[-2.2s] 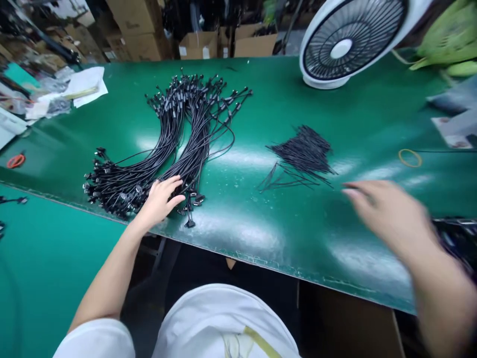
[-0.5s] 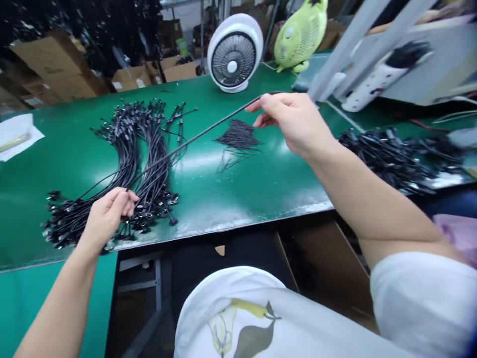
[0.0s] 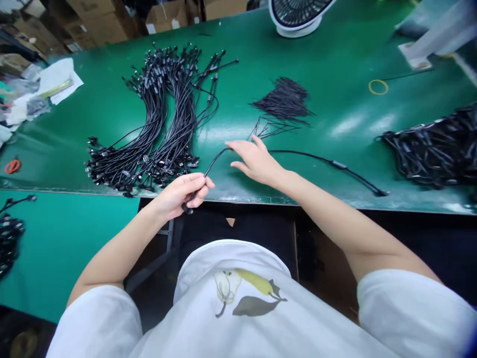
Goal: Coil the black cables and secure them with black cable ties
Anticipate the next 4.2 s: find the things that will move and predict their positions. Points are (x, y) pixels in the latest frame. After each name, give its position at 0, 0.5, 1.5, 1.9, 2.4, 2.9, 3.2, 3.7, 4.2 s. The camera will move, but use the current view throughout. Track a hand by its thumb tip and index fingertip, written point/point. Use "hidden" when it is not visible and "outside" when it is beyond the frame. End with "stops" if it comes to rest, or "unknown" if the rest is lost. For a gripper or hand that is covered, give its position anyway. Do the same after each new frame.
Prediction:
black cable: (287, 151) (280, 145) (229, 153) (227, 158) (218, 146) (238, 169) (241, 181) (249, 190) (252, 190)
left hand: (208, 177)/(210, 186) (188, 185)/(188, 186) (185, 159)/(199, 165) (199, 167)/(208, 171) (185, 158)/(196, 155) (230, 171)/(234, 182) (232, 177)/(229, 195) (248, 191)/(248, 206) (255, 192)/(255, 211)
right hand: (234, 162)/(228, 148) (331, 131)/(322, 111) (291, 173)/(279, 168) (292, 167)/(278, 162) (291, 175)/(279, 170) (241, 164)/(240, 166) (250, 160)/(245, 175) (244, 158)/(239, 162) (251, 164)/(244, 165)

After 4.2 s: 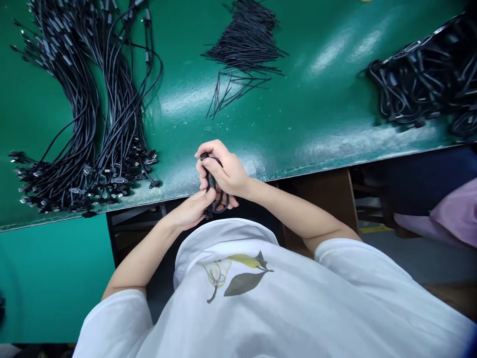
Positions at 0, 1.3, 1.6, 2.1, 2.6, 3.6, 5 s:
black cable: (213, 187) (221, 184) (220, 188) (208, 144) (215, 142) (208, 200) (208, 182)
black cable tie: hidden hidden hidden (270, 51) (214, 140) hidden hidden
left hand: (217, 189)/(224, 206) (224, 183)/(222, 195) (230, 175)/(226, 191) (209, 147)/(211, 158) (218, 143)/(221, 142) (214, 193)/(210, 203) (206, 180)/(213, 185)
right hand: (202, 159)/(198, 158) (229, 180)/(226, 177) (228, 177)/(234, 178) (277, 45)/(277, 46) (232, 139)/(229, 143) (219, 201)/(220, 196) (207, 184)/(216, 187)

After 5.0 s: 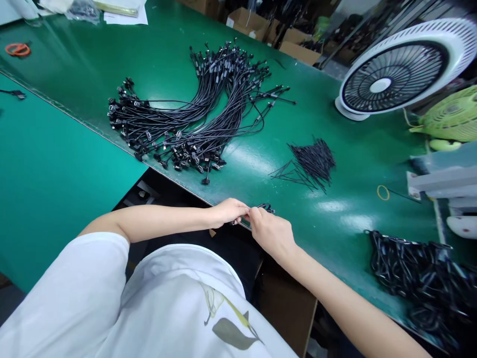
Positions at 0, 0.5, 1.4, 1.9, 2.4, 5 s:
black cable: (252, 212) (262, 198) (259, 207) (270, 198) (270, 226) hidden
left hand: (251, 209)/(255, 216) (249, 218)/(261, 226) (259, 198)/(249, 198) (266, 209)/(270, 197) (258, 220)/(267, 221) (246, 176)/(240, 185)
right hand: (251, 212)/(254, 220) (265, 195)/(264, 205) (263, 207)/(261, 214) (268, 206)/(270, 203) (265, 222)/(260, 223) unknown

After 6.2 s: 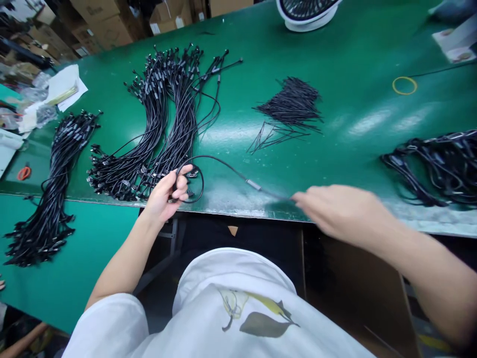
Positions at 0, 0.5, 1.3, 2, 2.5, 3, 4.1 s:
black cable: (205, 157) (233, 184) (230, 182) (233, 178) (248, 184) (251, 195) (247, 204)
left hand: (180, 171)/(190, 172) (227, 181)/(231, 193) (215, 172)/(217, 191) (230, 177)/(232, 194) (248, 192)/(241, 185) (257, 197)/(258, 197) (255, 218)/(256, 213)
right hand: (302, 205)/(296, 208) (244, 173)/(243, 179) (231, 198)/(235, 171) (241, 201)/(229, 175) (236, 181)/(234, 184) (246, 181)/(230, 186) (238, 195)/(235, 198)

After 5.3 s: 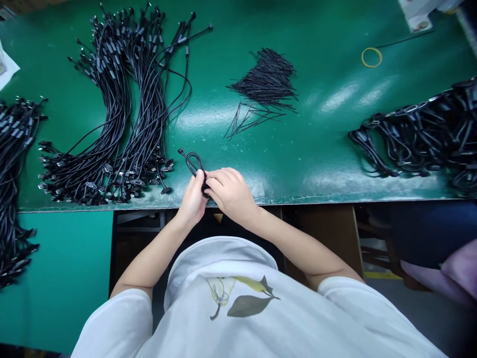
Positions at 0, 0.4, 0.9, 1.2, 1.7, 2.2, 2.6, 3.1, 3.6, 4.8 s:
black cable: (199, 173) (200, 174) (220, 186) (222, 198) (226, 203) (221, 210) (223, 207) (223, 209) (203, 174) (219, 181)
left hand: (204, 167)/(208, 175) (213, 177)/(210, 181) (228, 198)/(228, 195) (227, 210)/(229, 208) (227, 221)/(228, 215) (224, 225)/(227, 219) (230, 205)/(226, 214) (229, 202)/(229, 214) (207, 171)/(210, 178) (229, 189)/(229, 189)
right hand: (207, 188)/(205, 186) (206, 198)/(200, 201) (230, 169)/(209, 155) (235, 181)/(225, 184) (235, 191)/(232, 189) (229, 203)/(226, 200) (228, 202)/(232, 198) (228, 207)/(234, 202) (210, 201)/(208, 193) (229, 162)/(213, 157)

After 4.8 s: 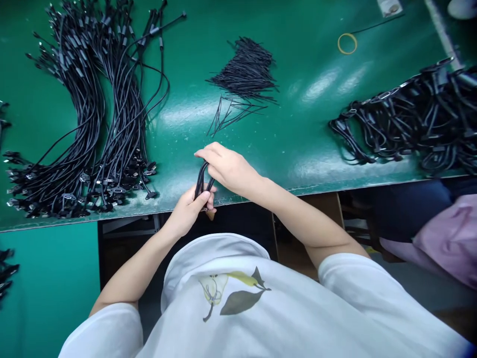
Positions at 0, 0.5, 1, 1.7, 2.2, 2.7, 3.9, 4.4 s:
black cable: (203, 182) (206, 192) (181, 177) (193, 171) (229, 181) (195, 226) (239, 76) (171, 145)
left hand: (214, 191)/(215, 190) (208, 183)/(214, 198) (177, 163)/(186, 175) (174, 167)/(185, 176) (138, 170)/(146, 168) (169, 186)/(170, 184) (202, 184)/(202, 188) (121, 166)/(131, 159)
right hand: (212, 162)/(196, 157) (213, 173)/(208, 177) (199, 196)/(190, 174) (222, 170)/(221, 173) (346, 127)/(334, 144) (191, 192)/(175, 162) (260, 65)/(246, 87) (240, 181)/(232, 179)

